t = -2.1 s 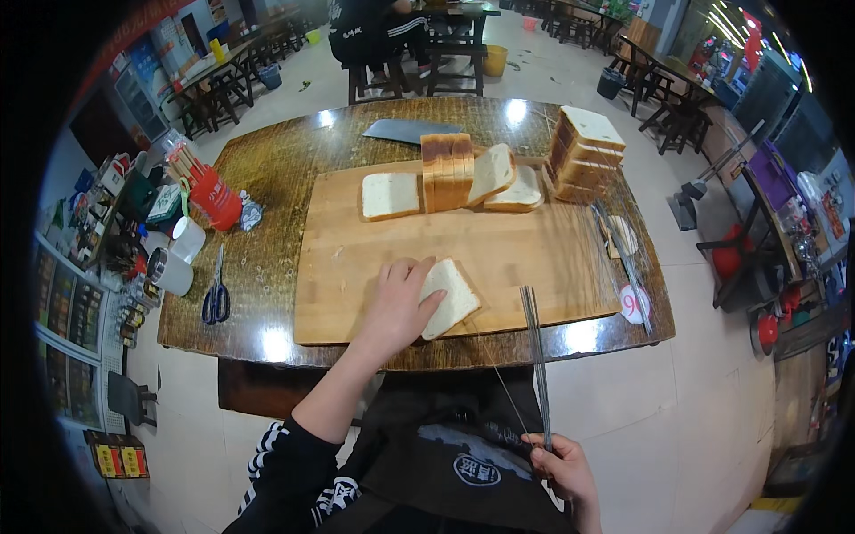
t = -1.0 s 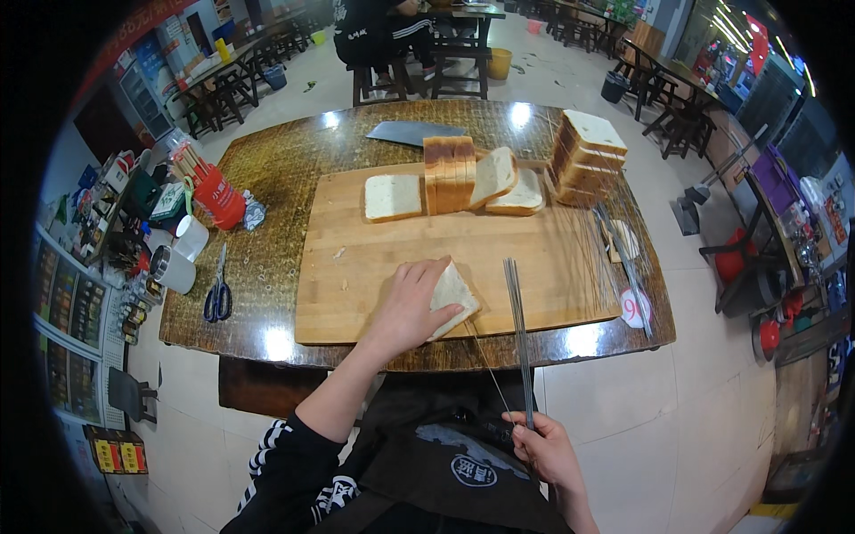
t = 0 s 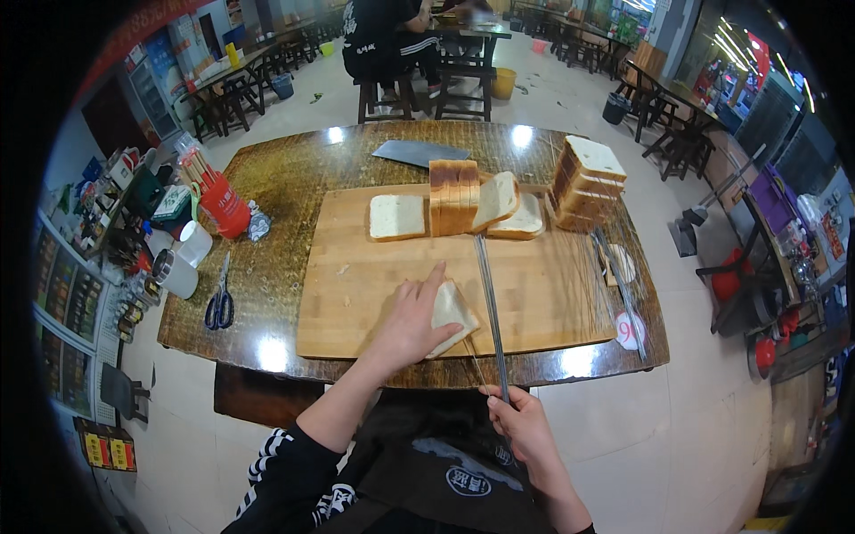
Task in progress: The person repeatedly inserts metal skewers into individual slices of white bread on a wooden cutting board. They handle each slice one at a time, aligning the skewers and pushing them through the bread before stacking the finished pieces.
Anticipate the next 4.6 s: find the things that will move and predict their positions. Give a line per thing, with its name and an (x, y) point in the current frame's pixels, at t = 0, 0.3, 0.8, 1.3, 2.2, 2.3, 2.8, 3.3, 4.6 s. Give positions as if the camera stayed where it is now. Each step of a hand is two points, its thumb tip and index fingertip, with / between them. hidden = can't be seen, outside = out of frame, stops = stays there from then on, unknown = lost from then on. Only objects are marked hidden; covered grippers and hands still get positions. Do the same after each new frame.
bunch of metal skewers: (494, 327) (501, 325) (529, 335) (537, 357) (534, 390) (534, 390) (528, 378) (502, 355) (475, 333)
thin metal skewer: (473, 355) (478, 399) stops
thin metal skewer: hidden hidden (492, 340) (484, 369) (495, 396) (495, 396) (495, 396) (493, 384) (475, 366)
left hand: (453, 328)/(437, 265) (463, 307)/(452, 282) (482, 310)/(479, 315) (468, 334)/(467, 336) (418, 332)/(402, 294) (418, 332)/(402, 294) (419, 334)/(404, 295) (421, 334)/(405, 295) (421, 333)/(394, 285)
right hand: (489, 400)/(480, 390) (509, 400)/(496, 396) (530, 410)/(516, 414) (532, 443)/(528, 437) (551, 463)/(549, 461) (551, 463)/(549, 461) (540, 457)/(538, 450) (517, 435)/(515, 425) (494, 411)/(494, 406)

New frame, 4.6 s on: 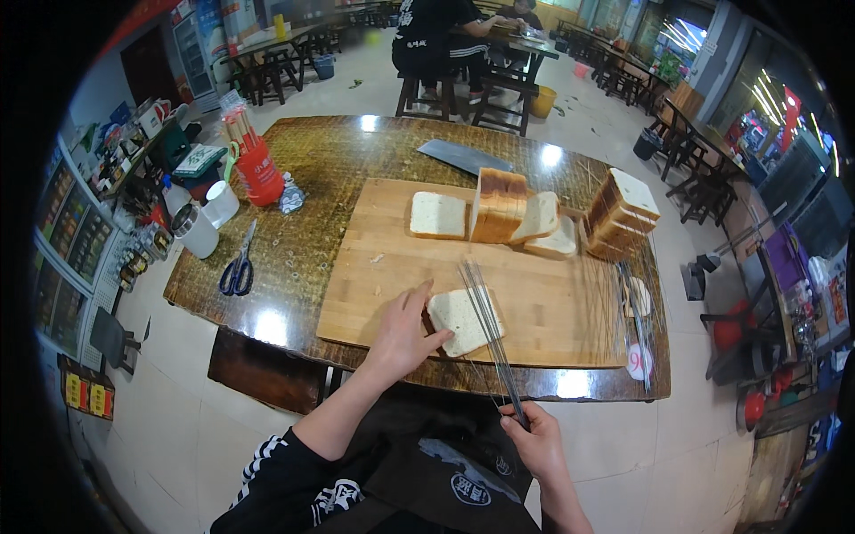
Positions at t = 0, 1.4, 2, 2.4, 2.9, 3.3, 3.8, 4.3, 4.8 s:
bunch of metal skewers: (496, 342) (661, 210) (639, 307) (491, 346) (509, 353) (532, 374) (529, 396) (527, 388) (521, 358)
slice of white bread: (464, 320) (636, 189) stops
slice of white bread: (438, 215) (440, 222) (475, 298) (470, 290) (470, 290) (475, 298) stops
thin metal skewer: hidden hidden hidden hidden (562, 407) (552, 405) (538, 403) (535, 397) (539, 378)
left hand: (444, 334)/(426, 282) (433, 250)/(448, 196) (476, 328)/(488, 266) (485, 319)/(484, 319) (472, 309)/(469, 314) (475, 291)/(469, 270) (480, 310)/(476, 267) (486, 315)/(483, 268) (485, 317)/(483, 264)
right hand: (502, 420)/(503, 415) (663, 266)/(667, 265) (626, 362)/(618, 355) (500, 408)/(487, 402) (505, 414)/(498, 409) (517, 448)/(512, 437) (517, 466)/(513, 458) (512, 459)/(508, 450) (506, 429)/(501, 421)

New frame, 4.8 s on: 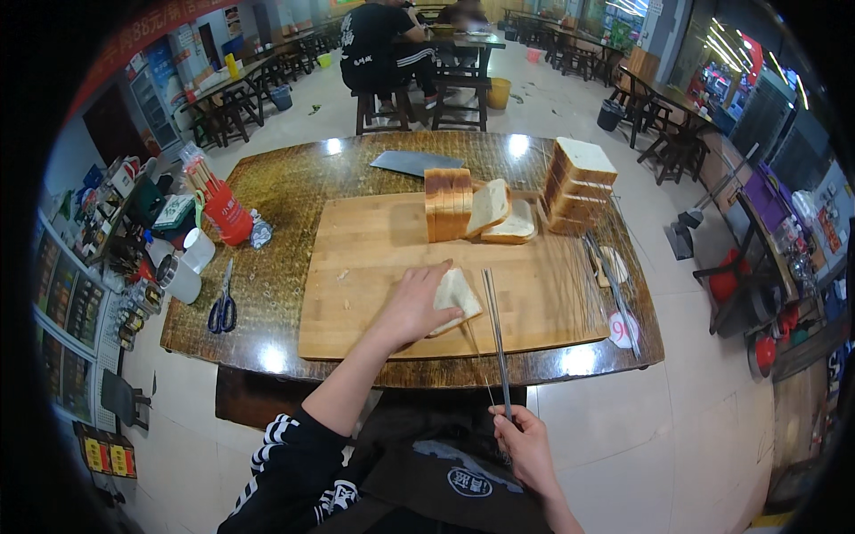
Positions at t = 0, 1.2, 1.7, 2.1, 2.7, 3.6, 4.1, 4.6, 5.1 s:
bunch of metal skewers: (500, 347) (501, 317) (498, 331) (521, 329) (523, 355) (525, 382) (512, 367) (486, 339) (476, 331)
thin metal skewer: (480, 360) (475, 350) (478, 379) stops
thin metal skewer: hidden hidden hidden (489, 355) (484, 369) (489, 383) (489, 383) (486, 370) (482, 360)
left hand: (456, 313)/(445, 262) (456, 303)/(442, 257) (487, 305)/(487, 310) (473, 310)/(473, 315) (470, 334)/(472, 338) (426, 312)/(412, 276) (426, 314)/(410, 274) (429, 315)/(413, 276) (426, 314)/(404, 271)
right hand: (497, 419)/(491, 412) (497, 384)/(494, 379) (510, 403)/(497, 400) (528, 405)/(519, 404) (521, 438)/(515, 428) (535, 450)/(529, 446) (522, 436)/(516, 431) (501, 409)/(497, 401) (493, 399)/(490, 391)

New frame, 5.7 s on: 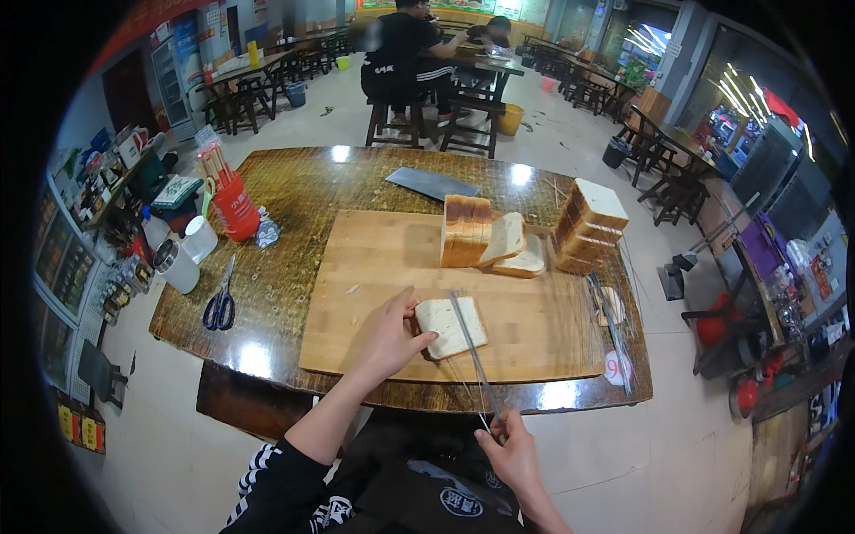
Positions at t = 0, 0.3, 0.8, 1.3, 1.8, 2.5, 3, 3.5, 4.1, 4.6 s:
bunch of metal skewers: (474, 356) (497, 361) (611, 211) (606, 217) (624, 236) (424, 366) (470, 361) (507, 387) (496, 391) (483, 357)
slice of white bread: (452, 326) (493, 301) (605, 188) (604, 195) stops
slice of white bread: hidden hidden (445, 232) (420, 235) (410, 298) (412, 310) (412, 310) (419, 317) stops
thin metal skewer: hidden hidden hidden hidden hidden hidden (476, 408) (487, 406) (465, 397) (457, 377)
left hand: (430, 334)/(407, 287) (406, 291)/(391, 262) (450, 209)/(435, 216) (410, 209)/(419, 215) (391, 292)/(385, 268) (409, 339)/(411, 344) (414, 335)/(414, 339) (427, 305)/(421, 287) (433, 322)/(424, 283) (436, 326)/(424, 280)
right hand: (477, 430)/(495, 426) (530, 422)/(544, 423) (633, 269)/(646, 269) (627, 273)/(640, 272) (625, 307)/(628, 309) (446, 419)/(434, 416) (477, 420)/(471, 415) (492, 458)/(486, 454) (487, 461)/(479, 454) (478, 428)/(472, 421)

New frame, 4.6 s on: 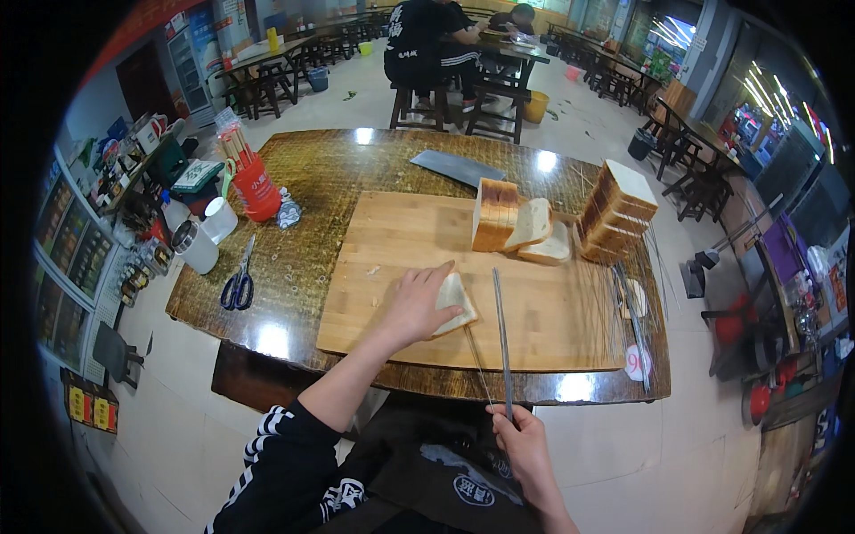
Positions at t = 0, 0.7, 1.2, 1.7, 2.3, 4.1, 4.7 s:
bunch of metal skewers: (504, 344) (488, 323) (493, 336) (524, 338) (522, 399) (470, 340) (462, 333)
thin metal skewer: (478, 363) (470, 352) (479, 381) (479, 381) (479, 381) (479, 381) (444, 367)
thin metal skewer: hidden hidden hidden (475, 363) (489, 391) (483, 359) (480, 357)
left hand: (457, 311)/(447, 264) (458, 312)/(446, 262) (468, 305)/(472, 303) (458, 319)/(455, 321) (409, 300)/(398, 278) (426, 321)/(406, 276) (426, 322)/(404, 272)
right hand: (494, 417)/(489, 410) (486, 386)/(489, 383) (505, 409)/(498, 406) (527, 416)/(517, 417) (528, 462)/(525, 455) (488, 406)/(490, 401) (485, 400)/(487, 393)

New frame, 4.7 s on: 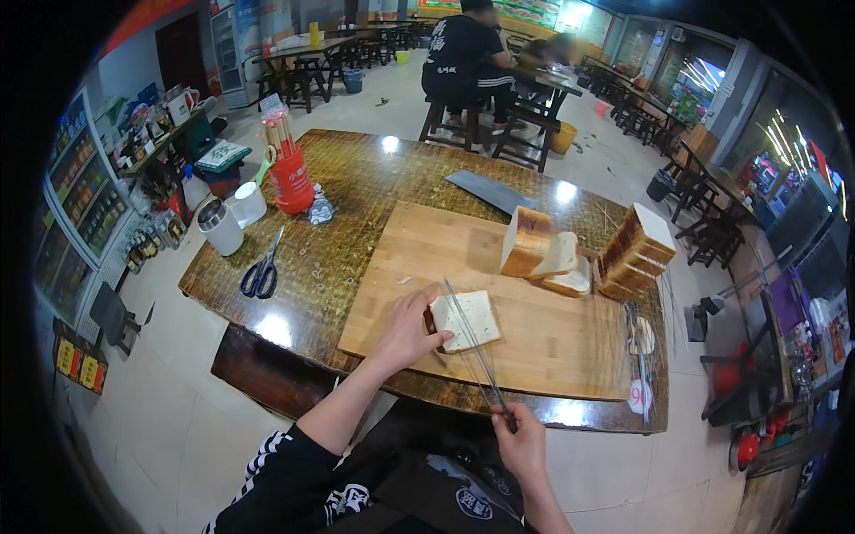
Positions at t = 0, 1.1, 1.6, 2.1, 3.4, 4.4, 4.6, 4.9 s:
bunch of metal skewers: (480, 351) (667, 251) (664, 252) (641, 345) (512, 370) (526, 422) (522, 417) (521, 406)
slice of white bread: (465, 320) (663, 208) (659, 225) stops
slice of white bread: hidden (512, 240) (507, 244) (458, 258) (465, 324) (466, 333) stops
thin metal skewer: hidden hidden hidden hidden (490, 374) (497, 419) (494, 416) (492, 410)
left hand: (447, 337)/(431, 286) (500, 232)/(494, 226) (519, 214)/(517, 223) (445, 246)/(444, 236) (489, 358)/(486, 359) (476, 337)/(472, 299) stops
right hand: (495, 417)/(497, 411) (675, 323)/(688, 329) (674, 303)/(685, 311) (630, 386)/(624, 385) (494, 448)/(487, 440) (513, 491)/(507, 483) (510, 489)/(505, 480) (508, 478)/(502, 471)

